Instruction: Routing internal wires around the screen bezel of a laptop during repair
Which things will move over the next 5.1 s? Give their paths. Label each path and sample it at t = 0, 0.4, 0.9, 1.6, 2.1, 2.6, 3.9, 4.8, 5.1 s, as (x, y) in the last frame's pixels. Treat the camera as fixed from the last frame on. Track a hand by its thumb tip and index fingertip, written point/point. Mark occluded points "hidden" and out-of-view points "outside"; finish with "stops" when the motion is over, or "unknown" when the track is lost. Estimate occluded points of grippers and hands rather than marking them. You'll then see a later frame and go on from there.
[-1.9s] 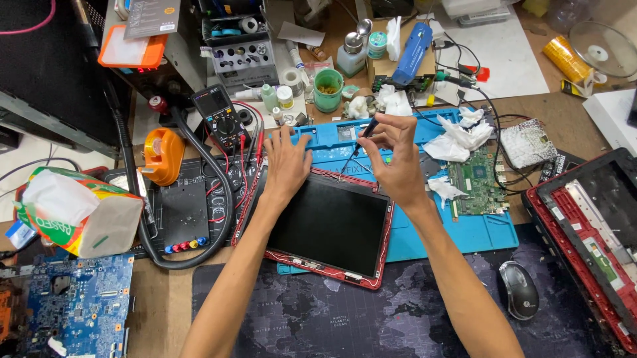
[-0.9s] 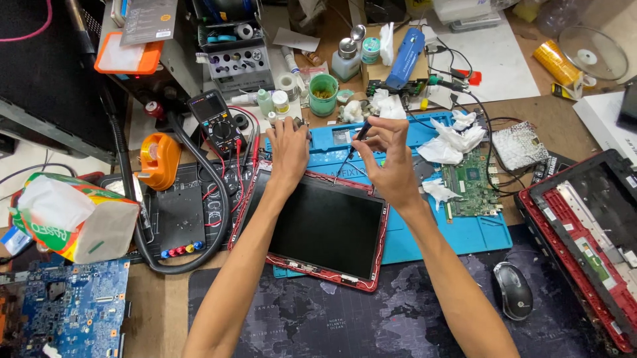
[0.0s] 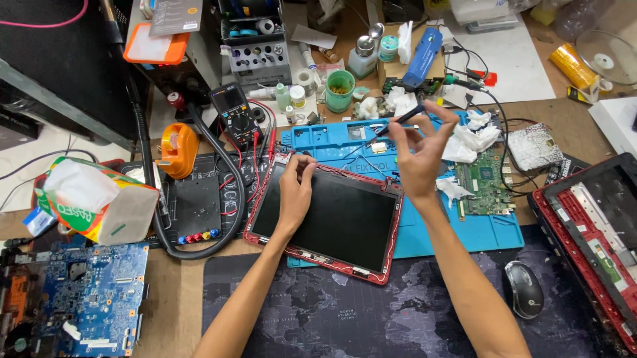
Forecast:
black precision screwdriver: (384, 130) (376, 138) (367, 141) (366, 143) (357, 148) (384, 142) (432, 186) (421, 186) (424, 187)
left hand: (313, 162)/(315, 163) (304, 158)/(308, 160) (306, 159)/(311, 164) (304, 158)/(310, 164) (295, 156)/(302, 160) (282, 157)/(301, 150) (389, 210)/(393, 200) stops
right hand: (395, 124)/(426, 100) (394, 129)/(424, 122) (382, 134)/(413, 124) (381, 135)/(413, 127) (374, 145)/(406, 141) (407, 136)/(443, 135) (438, 181)/(464, 166) (429, 179)/(437, 168) (422, 182)/(449, 171)

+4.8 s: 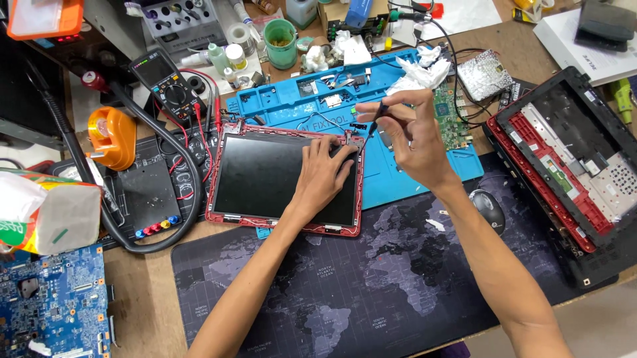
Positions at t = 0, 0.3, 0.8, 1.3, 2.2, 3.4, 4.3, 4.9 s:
black precision screwdriver: (372, 127) (377, 128) (375, 127) (373, 131) (374, 133) (372, 131) (321, 119) (208, 112)
left hand: (351, 161)/(353, 151) (351, 161)/(353, 150) (351, 161)/(353, 150) (351, 161)/(353, 151) (351, 161)/(354, 152) (351, 163)/(355, 149) (304, 172)/(309, 162) (234, 156)/(217, 138)
right hand: (379, 118)/(384, 105) (374, 124)/(398, 106) (367, 126)/(391, 104) (378, 121)/(393, 106) (375, 120)/(392, 108) (377, 119)/(391, 105) (321, 108)/(334, 82) (209, 105)/(211, 73)

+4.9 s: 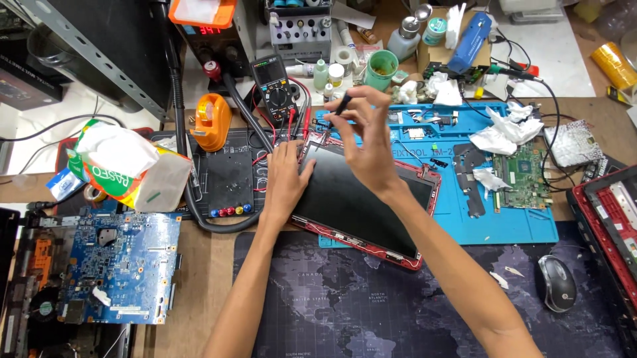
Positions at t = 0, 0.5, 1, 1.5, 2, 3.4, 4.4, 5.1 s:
black precision screwdriver: (333, 120) (309, 119) (302, 117) (292, 113) (291, 112) (295, 115) stops
right hand: (334, 115)/(352, 89) (311, 117)/(318, 94) (293, 114)/(304, 92) (285, 101)/(285, 89) (273, 110)/(285, 91) (286, 113)/(297, 100) (297, 113)/(298, 98) (287, 122)/(293, 100)

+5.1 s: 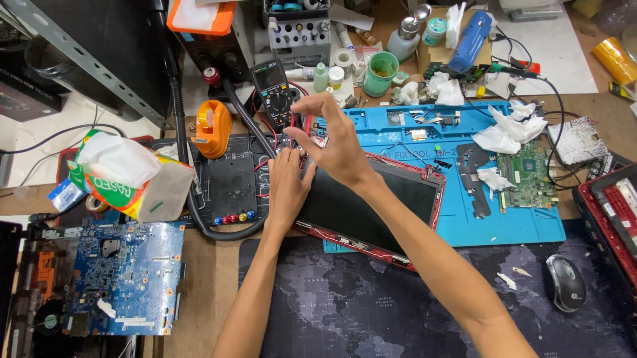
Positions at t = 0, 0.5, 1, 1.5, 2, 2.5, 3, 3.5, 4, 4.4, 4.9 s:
black precision screwdriver: (298, 124) (305, 126) (303, 127) (304, 129) (314, 122) (322, 121) (344, 109) (333, 111) (329, 111) (329, 109) (326, 115)
left hand: (313, 165)/(303, 158) (315, 165)/(304, 157) (314, 164)/(304, 156) (311, 162)/(305, 156) (307, 161)/(305, 156) (307, 159)/(305, 157) (316, 165)/(311, 150) (316, 163)/(319, 149) stops
right hand: (289, 129)/(295, 107) (302, 121)/(306, 100) (301, 120)/(307, 102) (298, 123)/(308, 102) (318, 117)/(321, 94) (328, 113)/(338, 89) (349, 97)/(360, 72) (336, 104)/(339, 81) (333, 102)/(330, 82) (329, 100)/(331, 78) (314, 107)/(324, 90)

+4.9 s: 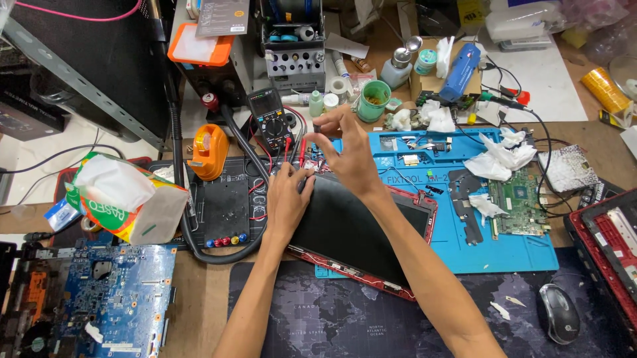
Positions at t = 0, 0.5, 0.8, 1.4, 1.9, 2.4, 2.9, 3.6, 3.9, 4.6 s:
black precision screwdriver: (317, 142) (317, 142) (317, 143) (312, 144) (316, 144) (415, 131) (413, 143) (418, 140) (420, 139) (434, 131)
left hand: (312, 178)/(312, 174) (313, 176)/(312, 174) (314, 176)/(312, 174) (314, 176)/(311, 174) (314, 176)/(312, 174) (314, 177)/(312, 173) (347, 160)/(345, 155) (347, 143)/(346, 141) (350, 141)/(347, 138) (368, 155)/(362, 151)
right hand: (306, 135)/(316, 119) (309, 137)/(317, 119) (310, 137)/(316, 121) (309, 136)/(306, 123) (310, 138)/(311, 121) (424, 120)/(451, 100) (420, 133)/(440, 117) (423, 133)/(440, 114) (424, 133)/(442, 114) (455, 120)/(489, 106)

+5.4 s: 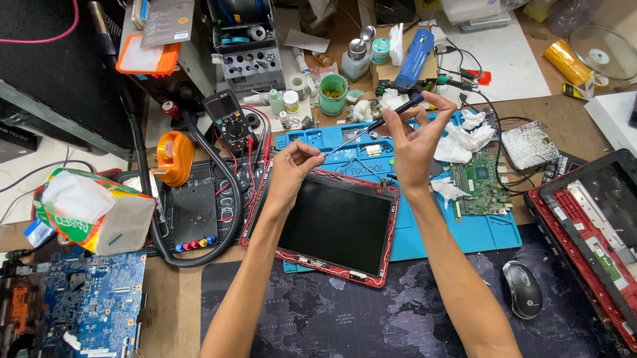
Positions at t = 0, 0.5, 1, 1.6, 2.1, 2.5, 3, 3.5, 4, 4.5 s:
black precision screwdriver: (374, 126) (362, 129) (333, 138) (290, 138) (279, 136) (269, 138) (256, 139) (244, 148) (238, 153) (235, 154)
left hand: (326, 157)/(319, 151) (283, 164)/(281, 161) (270, 172)/(270, 175) (267, 175)/(271, 171) (267, 176)/(269, 170) (258, 179)/(260, 161) (254, 183)/(258, 159) stops
right hand: (396, 108)/(427, 96) (379, 114)/(410, 93) (345, 126)/(369, 104) (294, 130)/(308, 104) (284, 127)/(291, 100) (273, 130)/(275, 102) (259, 131)/(256, 106) (249, 141)/(243, 116) (240, 150)/(229, 128) (233, 147)/(222, 129)

